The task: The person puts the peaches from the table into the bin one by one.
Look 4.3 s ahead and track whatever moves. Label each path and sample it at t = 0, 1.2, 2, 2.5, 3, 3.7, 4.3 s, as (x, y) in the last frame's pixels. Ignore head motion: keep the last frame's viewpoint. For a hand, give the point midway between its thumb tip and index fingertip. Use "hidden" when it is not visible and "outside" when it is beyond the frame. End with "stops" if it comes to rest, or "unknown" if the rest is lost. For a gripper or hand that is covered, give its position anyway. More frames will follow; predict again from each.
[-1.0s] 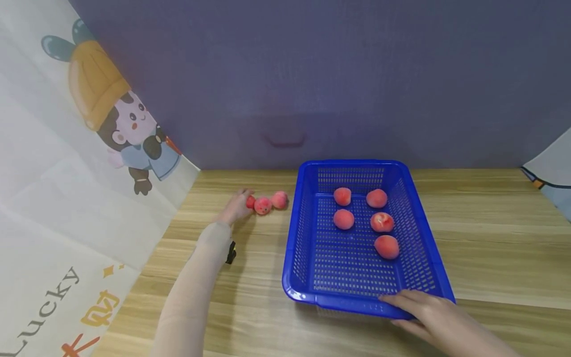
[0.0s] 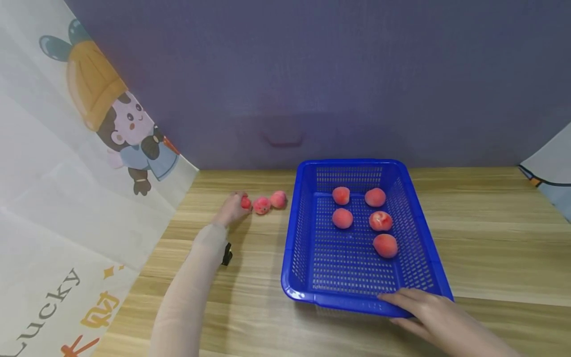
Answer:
pink-red peach: (244, 202) (253, 193) (273, 186) (294, 180) (319, 179) (349, 194) (348, 221)
left hand: (250, 204) (259, 193) (281, 189) (302, 182) (328, 183) (356, 197) (359, 223)
right hand: (388, 313) (389, 315) (389, 314) (387, 310) (389, 311) (390, 311) (370, 329)

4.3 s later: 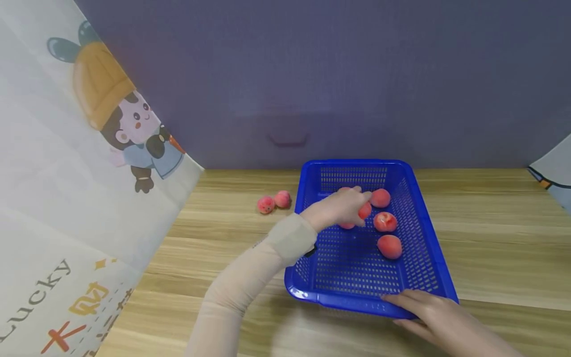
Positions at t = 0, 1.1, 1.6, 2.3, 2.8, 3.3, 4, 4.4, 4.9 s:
pink-red peach: (362, 210) (360, 233) (358, 238) hidden hidden hidden (349, 243) stops
left hand: (372, 212) (369, 236) (369, 241) (361, 249) (361, 250) (361, 251) (364, 251) (371, 241) (363, 226)

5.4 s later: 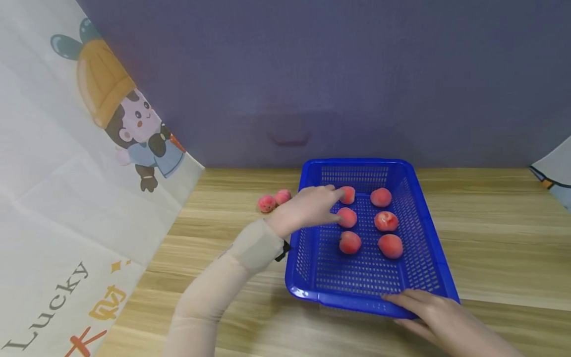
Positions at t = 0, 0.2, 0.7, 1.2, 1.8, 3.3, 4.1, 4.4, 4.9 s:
pink-red peach: (267, 203) (267, 203) hidden hidden (267, 202) (268, 201) (264, 198) (263, 194) (269, 186)
left hand: (348, 207) (335, 204) (309, 192) (284, 190) (276, 197) (274, 202) (270, 198) (269, 195) (276, 188)

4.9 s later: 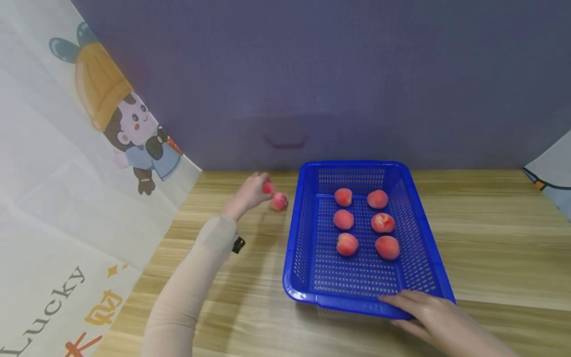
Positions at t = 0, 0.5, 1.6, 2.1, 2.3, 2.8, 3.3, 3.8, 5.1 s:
pink-red peach: (267, 188) (279, 183) (330, 187) (353, 195) (361, 200) (377, 216) (384, 246) (390, 265) (392, 288)
left hand: (274, 190) (286, 184) (337, 189) (362, 196) (370, 200) (387, 218) (395, 249) (401, 271) (406, 296)
right hand: (390, 316) (389, 315) (390, 316) (390, 315) (390, 315) (390, 315) (383, 330) stops

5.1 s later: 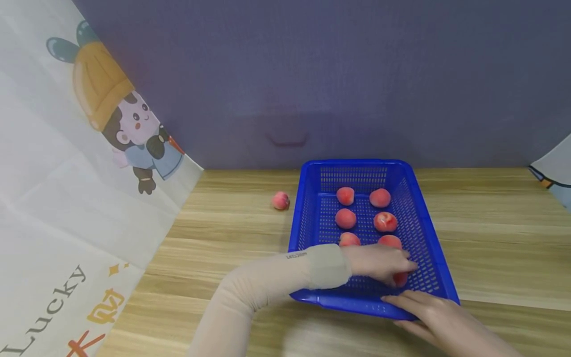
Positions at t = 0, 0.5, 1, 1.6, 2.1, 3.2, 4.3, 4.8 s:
pink-red peach: (398, 276) (398, 277) (398, 277) (398, 278) (401, 279) (418, 242) stops
right hand: (392, 315) (392, 315) (392, 314) (392, 315) (392, 315) (394, 322) (417, 272) (419, 275)

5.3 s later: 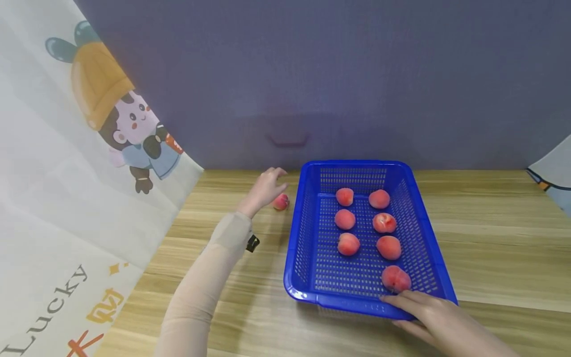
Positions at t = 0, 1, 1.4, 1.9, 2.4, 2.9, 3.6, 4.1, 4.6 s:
pink-red peach: (281, 201) (281, 200) (282, 200) (282, 200) (282, 200) (278, 199) (274, 184) (282, 177) (305, 180)
left hand: (289, 179) (289, 195) (289, 199) (287, 200) (287, 201) (284, 199) (280, 183) (289, 175) (311, 180)

